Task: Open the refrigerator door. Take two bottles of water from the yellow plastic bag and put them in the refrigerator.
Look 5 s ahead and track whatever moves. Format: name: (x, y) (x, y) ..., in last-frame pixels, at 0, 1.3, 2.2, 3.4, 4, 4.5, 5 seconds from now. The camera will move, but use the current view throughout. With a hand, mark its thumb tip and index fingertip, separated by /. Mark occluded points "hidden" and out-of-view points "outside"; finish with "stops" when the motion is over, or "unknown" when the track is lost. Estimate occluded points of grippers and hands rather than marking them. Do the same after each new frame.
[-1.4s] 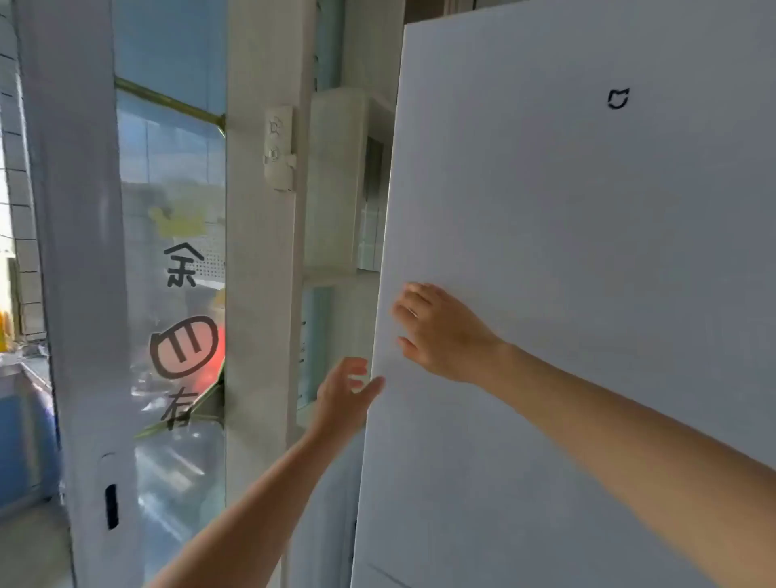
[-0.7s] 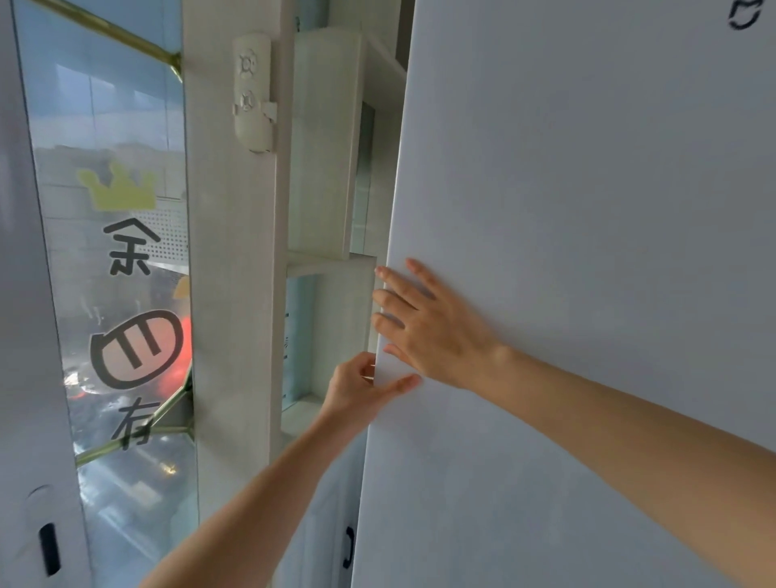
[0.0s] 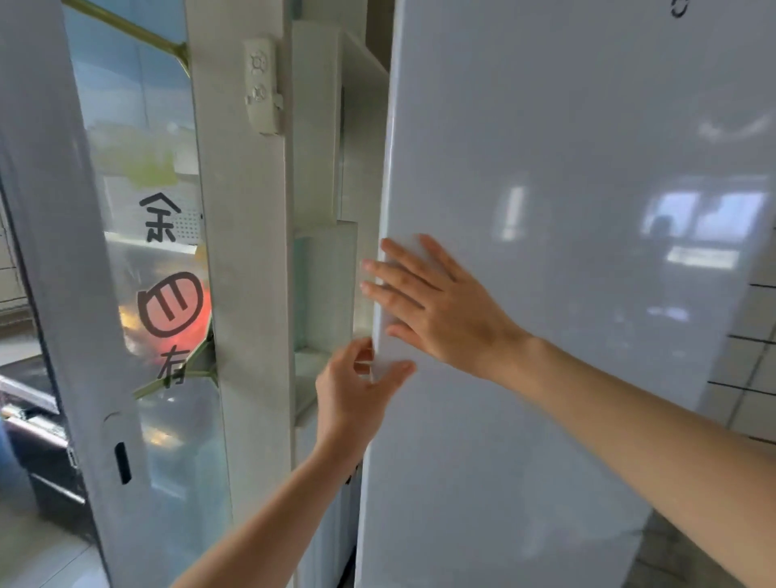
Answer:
white refrigerator door: (552, 291) outside outside outside outside outside hidden

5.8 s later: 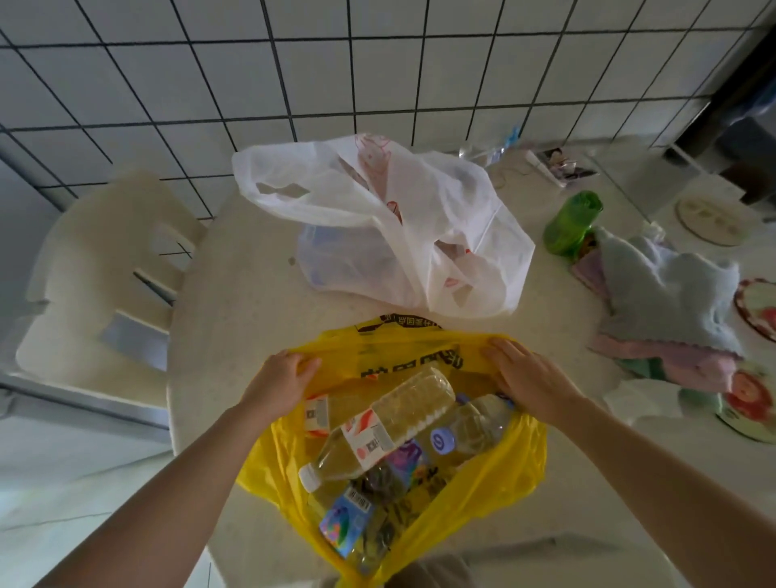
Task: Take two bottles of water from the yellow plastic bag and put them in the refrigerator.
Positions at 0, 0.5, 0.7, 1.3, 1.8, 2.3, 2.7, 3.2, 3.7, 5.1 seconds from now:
white-capped water bottle with red label: (378, 427) (378, 427) (378, 427) (385, 417) (398, 407) (470, 385) (474, 378) (469, 369) (373, 469) hidden
blue-capped water bottle with blue label: (475, 424) (475, 424) (475, 424) (467, 428) (517, 423) (537, 420) (539, 411) (550, 404) (501, 505) hidden
left hand: (316, 359)/(305, 355) (314, 386)/(315, 373) (335, 420)/(330, 402) (374, 463)/(338, 428) (385, 452)/(351, 397) (504, 426)/(477, 365) (502, 413)/(484, 351) (506, 398)/(467, 353) (430, 500)/(356, 463) unknown
right hand: (497, 389)/(492, 362) (458, 408)/(460, 387) (437, 456)/(448, 403) (485, 437)/(472, 392) (501, 450)/(515, 395) (518, 440)/(539, 388) (514, 435)/(535, 384) (521, 424)/(549, 374) (469, 550)/(489, 438) unknown

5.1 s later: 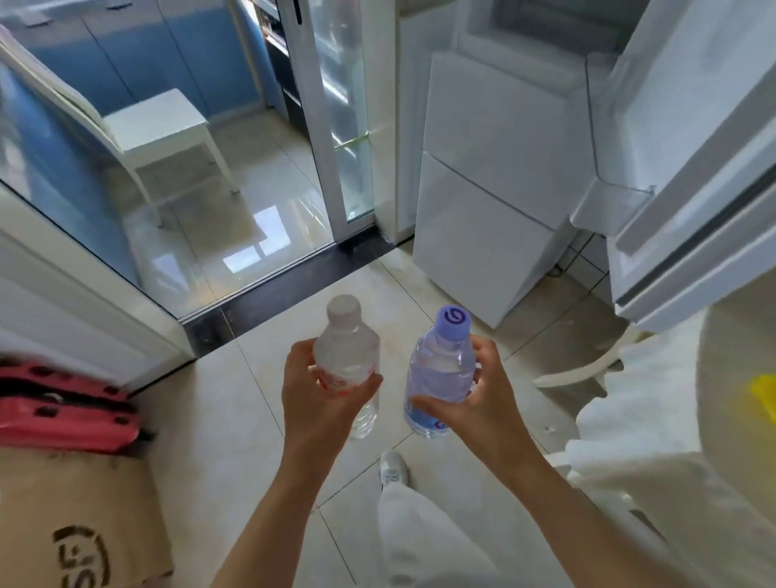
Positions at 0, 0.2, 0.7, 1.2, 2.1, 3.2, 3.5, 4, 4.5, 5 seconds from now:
white-capped water bottle with red label: (348, 366) (338, 270) (327, 118) (365, 8) outside outside outside outside stops
blue-capped water bottle with blue label: (439, 373) (410, 269) (379, 121) (402, 8) outside outside outside outside outside outside
left hand: (384, 378)/(335, 340) (370, 300)/(327, 266) (357, 159)/(329, 134) (390, 61)/(375, 35) outside outside outside outside outside outside
right hand: (411, 388)/(445, 337) (385, 297)/(417, 259) (373, 164)/(395, 142) (396, 58)/(418, 35) outside outside outside outside outside outside

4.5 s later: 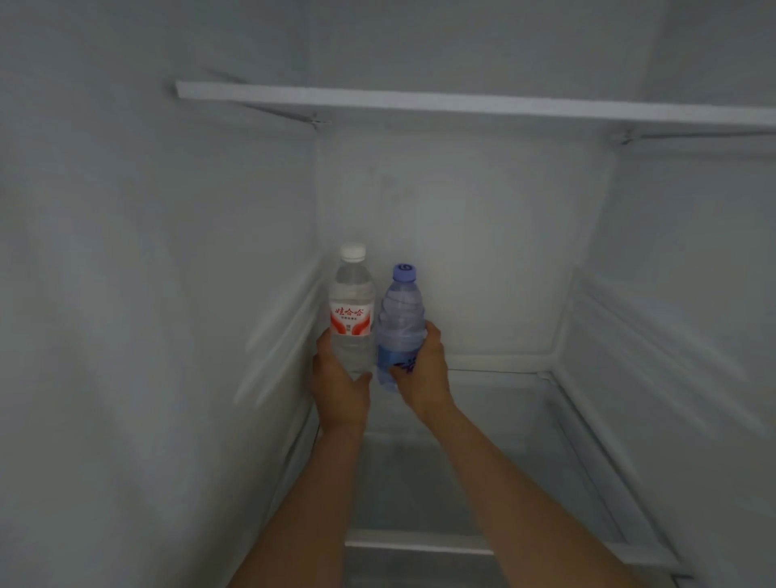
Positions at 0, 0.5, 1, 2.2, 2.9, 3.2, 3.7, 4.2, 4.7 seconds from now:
left hand: (370, 373)/(338, 333) (354, 395)/(325, 358) outside unknown
right hand: (386, 360)/(409, 327) (429, 391)/(450, 353) outside unknown

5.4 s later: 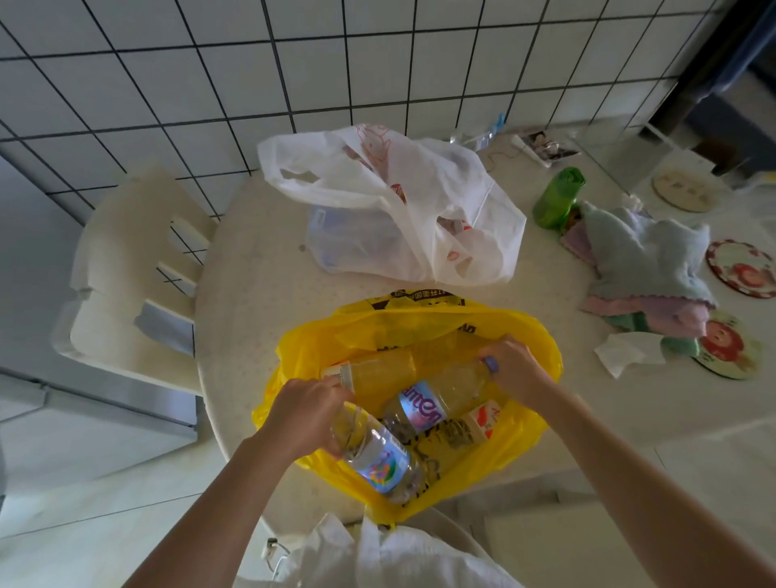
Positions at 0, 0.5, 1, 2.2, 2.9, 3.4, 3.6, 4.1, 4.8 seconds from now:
blue-capped water bottle with rainbow label: (373, 453) (369, 409) (363, 413) (361, 471) outside outside hidden hidden outside
blue-capped water bottle with pink-purple label: (434, 398) (425, 391) (414, 400) (466, 441) outside outside outside outside outside
left hand: (349, 457)/(357, 394) (375, 435)/(379, 376) (383, 434)/(360, 378) (385, 499)/(347, 440) outside unknown
right hand: (484, 360)/(474, 353) (438, 380)/(430, 351) (392, 429)/(414, 372) (456, 505)/(461, 436) outside outside unknown

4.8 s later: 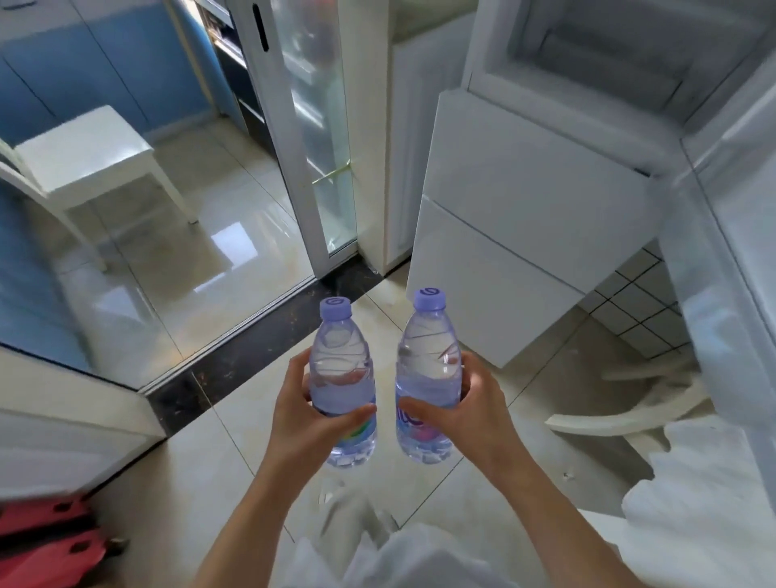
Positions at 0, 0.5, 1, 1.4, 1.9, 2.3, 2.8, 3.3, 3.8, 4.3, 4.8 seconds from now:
blue-capped water bottle with rainbow label: (342, 382) (381, 172) (472, 49) outside outside outside outside outside outside outside outside
blue-capped water bottle with pink-purple label: (428, 376) (437, 192) (529, 71) outside outside outside outside outside outside outside outside
left hand: (381, 411)/(332, 350) (394, 218)/(382, 169) (478, 86)/(472, 56) outside outside outside outside outside outside outside outside
right hand: (404, 381)/(428, 358) (411, 191)/(443, 191) (496, 69)/(538, 69) outside outside outside outside outside outside outside outside

